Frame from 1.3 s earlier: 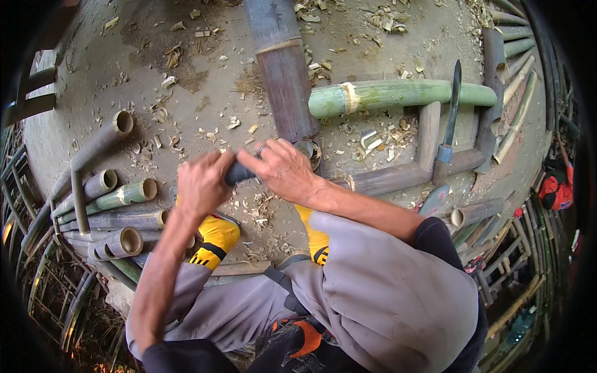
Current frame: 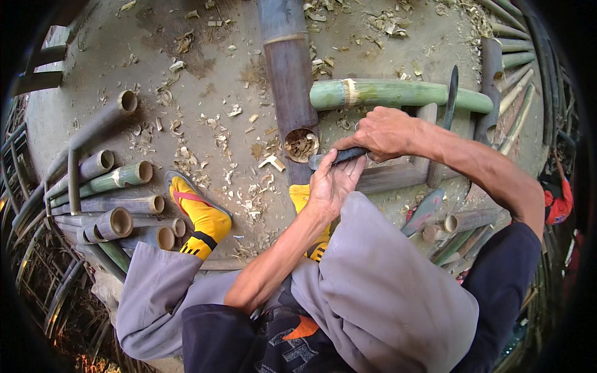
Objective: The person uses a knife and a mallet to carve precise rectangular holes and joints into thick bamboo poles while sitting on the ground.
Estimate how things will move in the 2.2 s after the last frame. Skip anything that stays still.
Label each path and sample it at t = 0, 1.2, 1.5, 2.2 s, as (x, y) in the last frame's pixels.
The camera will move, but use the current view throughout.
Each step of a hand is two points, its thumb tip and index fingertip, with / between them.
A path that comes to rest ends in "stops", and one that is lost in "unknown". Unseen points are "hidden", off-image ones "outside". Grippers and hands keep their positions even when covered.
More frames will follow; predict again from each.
curved carving knife with black handle: (343, 155) (396, 108) (407, 90) (407, 90)
left hand: (333, 146)/(351, 143) (296, 178)/(297, 172) (292, 168)/(294, 163) (308, 170)/(311, 164)
right hand: (369, 149)/(342, 147) (385, 128)/(399, 120) (380, 96)/(413, 78) (319, 17)/(330, 25)

